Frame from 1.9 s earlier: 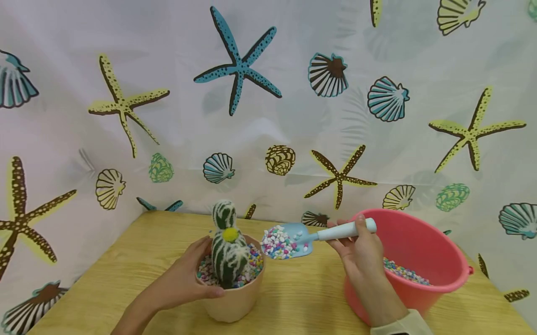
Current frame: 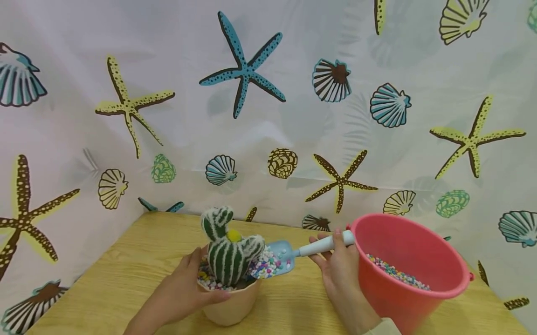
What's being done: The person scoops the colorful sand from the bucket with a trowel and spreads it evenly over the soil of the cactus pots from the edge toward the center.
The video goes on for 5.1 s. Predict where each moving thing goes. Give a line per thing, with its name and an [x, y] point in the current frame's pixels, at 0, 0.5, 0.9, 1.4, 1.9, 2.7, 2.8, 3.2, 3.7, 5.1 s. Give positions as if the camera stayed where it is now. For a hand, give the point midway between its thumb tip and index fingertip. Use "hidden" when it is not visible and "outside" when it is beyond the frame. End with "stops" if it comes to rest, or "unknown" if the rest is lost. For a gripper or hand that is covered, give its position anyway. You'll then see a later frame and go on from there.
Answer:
light blue trowel: [295, 253] [292, 250] [291, 249] [290, 245] [287, 238] [282, 235] [284, 235] [285, 237] [312, 228] [407, 221]
left hand: [208, 256] [208, 258] [210, 257] [207, 258] [207, 257] [206, 258] [206, 258] [211, 255] [205, 259] [265, 274]
right hand: [320, 220] [311, 217] [306, 214] [303, 210] [291, 201] [280, 199] [282, 198] [285, 201] [319, 192] [417, 186]

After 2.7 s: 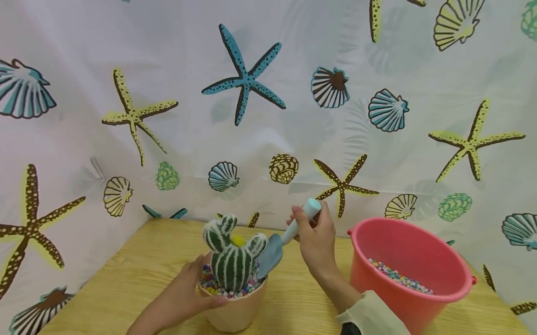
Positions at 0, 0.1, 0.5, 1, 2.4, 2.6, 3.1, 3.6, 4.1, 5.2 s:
light blue trowel: [284, 239] [285, 239] [286, 241] [313, 232] [408, 223] [418, 227] [431, 238] [427, 248] [421, 254] [417, 259]
left hand: [208, 262] [209, 263] [214, 259] [208, 264] [268, 279] [283, 270] [305, 242] [320, 236] [334, 240] [349, 239]
right hand: [281, 203] [283, 202] [286, 205] [319, 196] [416, 189] [421, 192] [421, 202] [402, 211] [393, 222] [393, 219]

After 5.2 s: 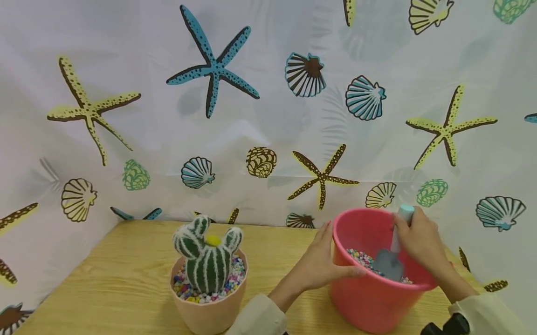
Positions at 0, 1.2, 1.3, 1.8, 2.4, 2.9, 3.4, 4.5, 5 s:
light blue trowel: [394, 250] [381, 240] [382, 239] [390, 233] [391, 229] [386, 229] [375, 230] [329, 241] [305, 247]
left hand: [327, 233] [330, 234] [329, 234] [328, 233] [327, 234] [298, 242] [276, 247] [201, 263] [173, 262]
right hand: [372, 210] [382, 204] [385, 206] [403, 211] [404, 209] [400, 210] [392, 209] [353, 214] [329, 218]

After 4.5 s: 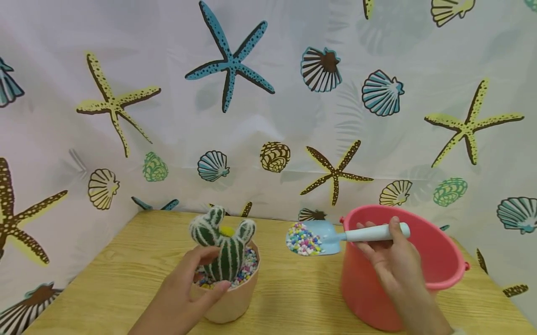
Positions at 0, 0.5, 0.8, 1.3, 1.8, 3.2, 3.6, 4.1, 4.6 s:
light blue trowel: [341, 236] [318, 242] [308, 245] [296, 248] [290, 255] [286, 238] [285, 238] [290, 235] [330, 222]
left hand: [217, 252] [190, 250] [188, 246] [196, 251] [196, 261] [203, 261] stops
right hand: [367, 211] [342, 214] [329, 215] [320, 215] [311, 219] [284, 201] [283, 202] [292, 201] [335, 187]

